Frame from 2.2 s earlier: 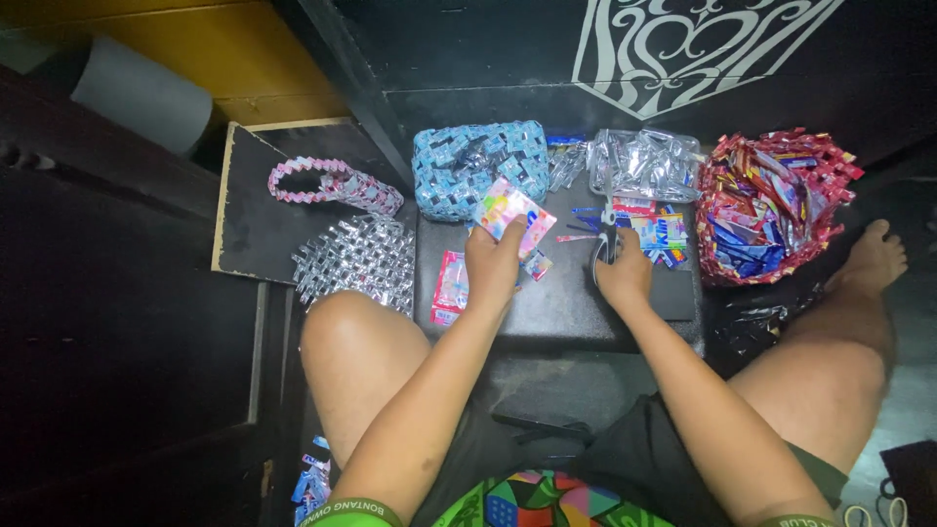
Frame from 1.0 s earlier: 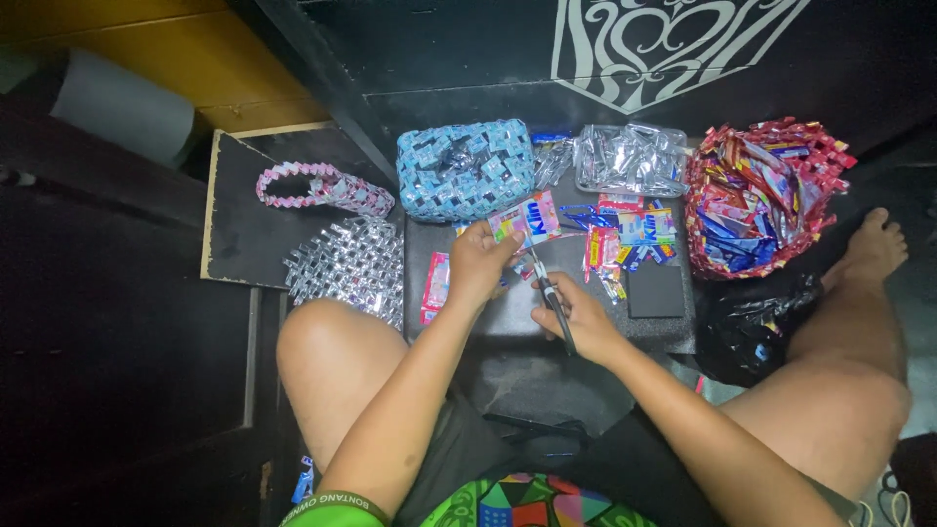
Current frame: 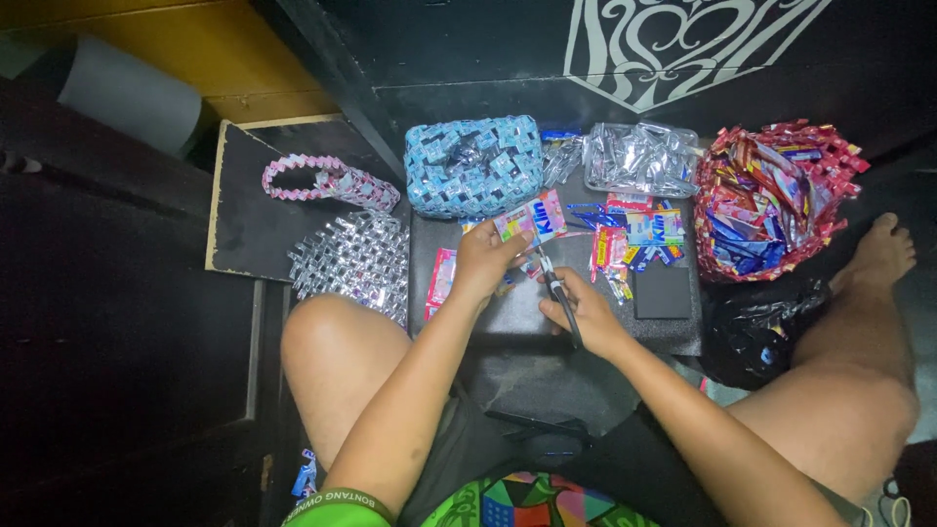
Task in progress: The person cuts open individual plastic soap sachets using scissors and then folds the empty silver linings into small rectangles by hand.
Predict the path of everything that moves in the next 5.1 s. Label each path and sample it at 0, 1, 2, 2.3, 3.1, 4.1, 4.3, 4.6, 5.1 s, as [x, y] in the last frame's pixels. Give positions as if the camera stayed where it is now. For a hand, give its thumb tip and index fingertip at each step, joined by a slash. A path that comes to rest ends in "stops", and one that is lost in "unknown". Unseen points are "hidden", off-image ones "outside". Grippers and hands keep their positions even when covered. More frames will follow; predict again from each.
black-handled scissors: [552, 278] [549, 282] [533, 280] [522, 280] [560, 243] [568, 240] [568, 243] [613, 236] [618, 320]
small pink Klin sachet: [530, 221] [533, 228] [519, 239] [506, 246] hidden hidden hidden hidden hidden
red-edged pink Klin sachet: [441, 283] [441, 283] [441, 283] [441, 283] hidden [452, 248] [499, 240] [547, 251] [560, 217]
left hand: [530, 236]/[516, 229] [532, 239]/[520, 236] [515, 258]/[503, 250] [504, 261]/[493, 252] [472, 265]/[450, 250] [452, 262]/[437, 251] [512, 248]/[490, 238] [543, 259]/[533, 261] [558, 230]/[551, 236]
right hand: [539, 301]/[541, 281] [543, 299]/[537, 288] [528, 294]/[524, 289] [515, 296]/[515, 291] [545, 267]/[567, 243] [556, 278]/[579, 244] [543, 279]/[561, 247] [583, 259]/[613, 228] [606, 324]/[597, 318]

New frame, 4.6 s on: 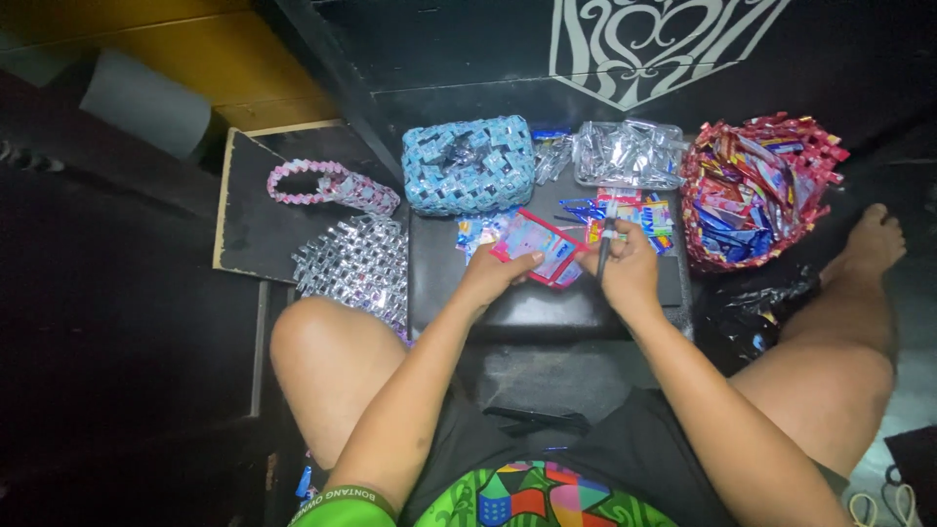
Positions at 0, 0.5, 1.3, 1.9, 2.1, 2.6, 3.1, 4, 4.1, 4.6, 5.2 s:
black-handled scissors: [608, 234] [613, 317] [692, 264] [590, 310] [575, 305] [574, 310] [582, 300] [584, 299] [584, 298] [590, 297] [594, 293]
red-edged pink Klin sachet: [540, 249] [551, 216] [605, 259] [546, 219] [538, 220] [553, 223] [565, 231] [566, 234] [567, 234] [575, 241] [579, 248]
left hand: [538, 259]/[529, 262] [552, 230]/[546, 236] [617, 328]/[610, 282] [552, 245]/[546, 244] [548, 246]/[539, 240] [553, 248]/[548, 246] [564, 259]/[557, 253] [569, 261]/[560, 256] [568, 261]/[559, 255] [575, 268]/[567, 263] [583, 274]/[576, 272]
right hand: [578, 257]/[607, 227] [601, 320]/[593, 315] [638, 279]/[661, 268] [570, 317]/[574, 312] [553, 322]/[556, 304] [555, 330]/[556, 309] [565, 317]/[562, 304] [568, 314]/[568, 306] [569, 313]/[568, 308] [577, 306]/[575, 304] [577, 303]/[579, 300]

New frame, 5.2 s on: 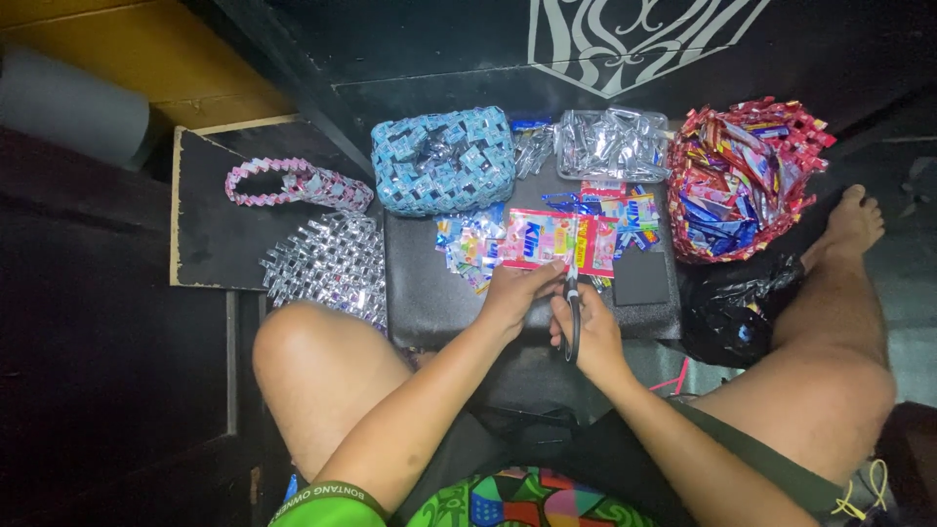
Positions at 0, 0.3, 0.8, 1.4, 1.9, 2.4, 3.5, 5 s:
black-handled scissors: [572, 285] [580, 280] [626, 255] [542, 304] [550, 296] [550, 295] [550, 296] [556, 291]
red-edged pink Klin sachet: [555, 242] [538, 242] [561, 266] [499, 221] [507, 224] hidden [507, 225] [525, 243]
left hand: [560, 266]/[554, 264] [548, 267]/[541, 261] [565, 287]/[562, 283] [518, 241]/[505, 233] [522, 247]/[510, 233] unknown
right hand: [555, 297]/[558, 293] [559, 295]/[566, 291] [582, 282]/[611, 257] [528, 323]/[528, 308] [539, 311]/[535, 300] [540, 312]/[536, 301] [538, 311]/[534, 304] [544, 305]/[542, 302]

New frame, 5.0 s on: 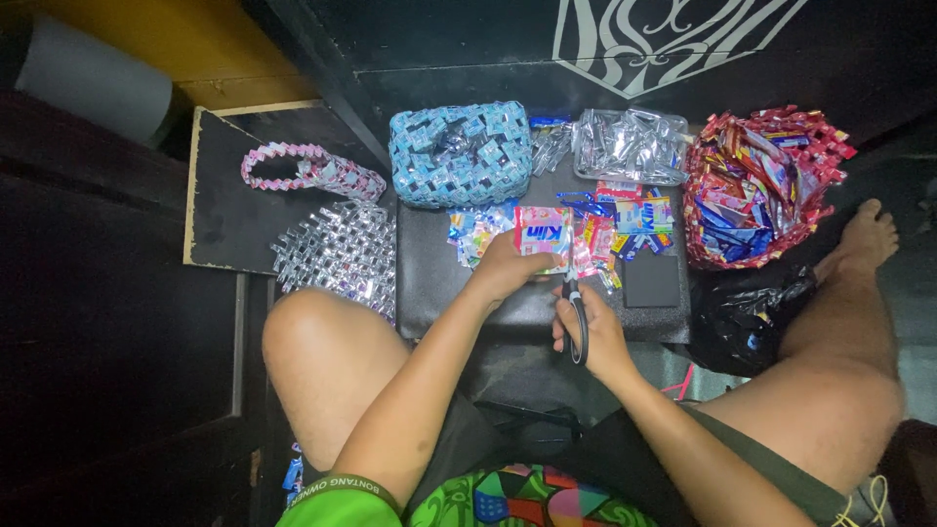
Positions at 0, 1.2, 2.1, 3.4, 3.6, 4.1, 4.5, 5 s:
black-handled scissors: [572, 287] [641, 254] [561, 292] [565, 288] stops
red-edged pink Klin sachet: [543, 237] [576, 266] [521, 209] [522, 213] [521, 213] [523, 215] [523, 214] [530, 222]
left hand: [556, 262]/[546, 244] [560, 276]/[560, 258] [536, 230]/[525, 227] [540, 235]/[531, 229] [540, 235]/[532, 229] [541, 236]/[532, 231] [540, 237]/[531, 232] [546, 244]/[538, 240]
right hand: [560, 300]/[557, 297] [600, 282]/[627, 254] [547, 311]/[546, 297] [553, 307]/[551, 297] stops

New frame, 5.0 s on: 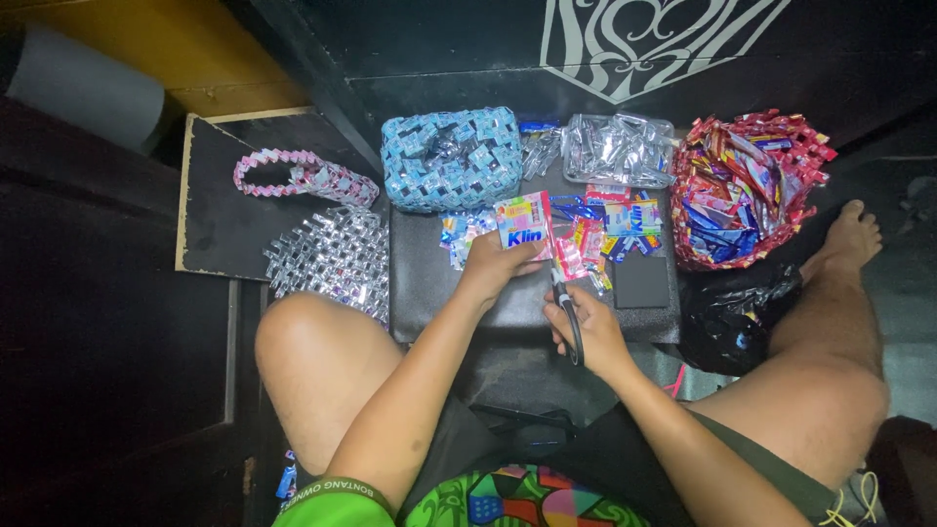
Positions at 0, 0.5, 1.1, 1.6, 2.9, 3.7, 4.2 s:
black-handled scissors: [561, 290] [564, 288] [566, 286] [568, 283] [593, 252] [600, 261] [580, 273]
red-edged pink Klin sachet: [524, 225] [530, 231] [535, 236] [539, 242] [520, 230] [522, 226] [517, 211]
left hand: [540, 247]/[532, 243] [545, 253]/[537, 246] [548, 259]/[540, 251] [551, 265]/[543, 256] [528, 236]/[521, 256] [543, 245]/[532, 238] [512, 223]/[509, 221]
right hand: [546, 306]/[547, 301] [549, 304]/[549, 301] [550, 303]/[551, 299] [555, 301]/[554, 296] [564, 269]/[580, 260] [571, 282]/[584, 270] [550, 292]/[562, 278]

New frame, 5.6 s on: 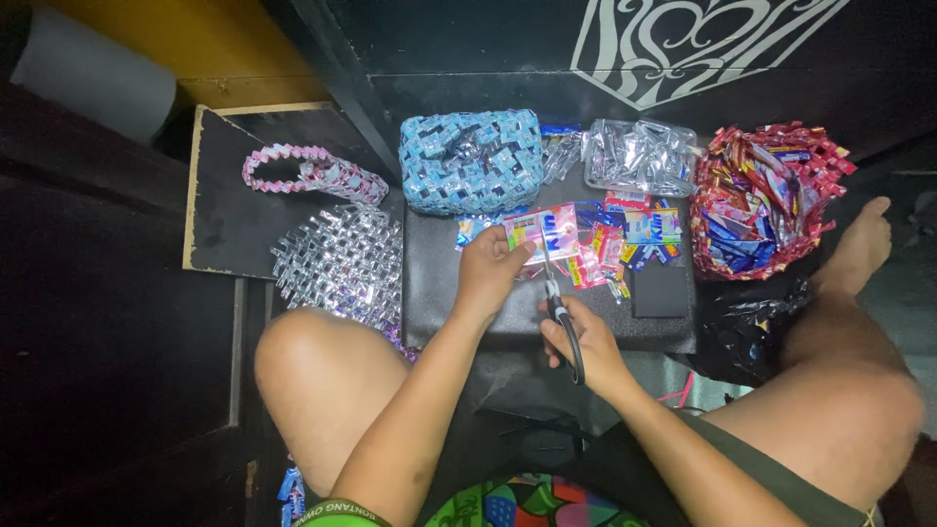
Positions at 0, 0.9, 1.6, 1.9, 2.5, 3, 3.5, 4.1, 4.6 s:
black-handled scissors: [555, 300] [556, 297] [555, 290] [597, 250] [575, 250] [592, 245] [604, 241] [623, 241] [563, 245]
red-edged pink Klin sachet: [542, 234] [545, 243] [496, 243] [515, 265] [503, 262] [495, 261] [486, 259] [486, 259] hidden
pink sachet piece with blue Klin logo: hidden hidden [568, 217] [568, 217] [568, 217] [568, 217] [568, 217] [572, 223] [510, 218]
left hand: [532, 247]/[523, 238] [537, 254]/[526, 244] [504, 252]/[496, 253] [515, 273]/[511, 268] [491, 273]/[481, 253] [534, 271]/[531, 248] [552, 268]/[558, 230] [575, 259]/[573, 241] [513, 229]/[496, 211]
right hand: [542, 321]/[540, 311] [543, 316]/[542, 308] [532, 303]/[549, 292] [573, 280]/[600, 259] [561, 284]/[589, 255] [575, 275]/[599, 247] [591, 275]/[617, 246] [595, 270]/[631, 250] [548, 280]/[568, 250]

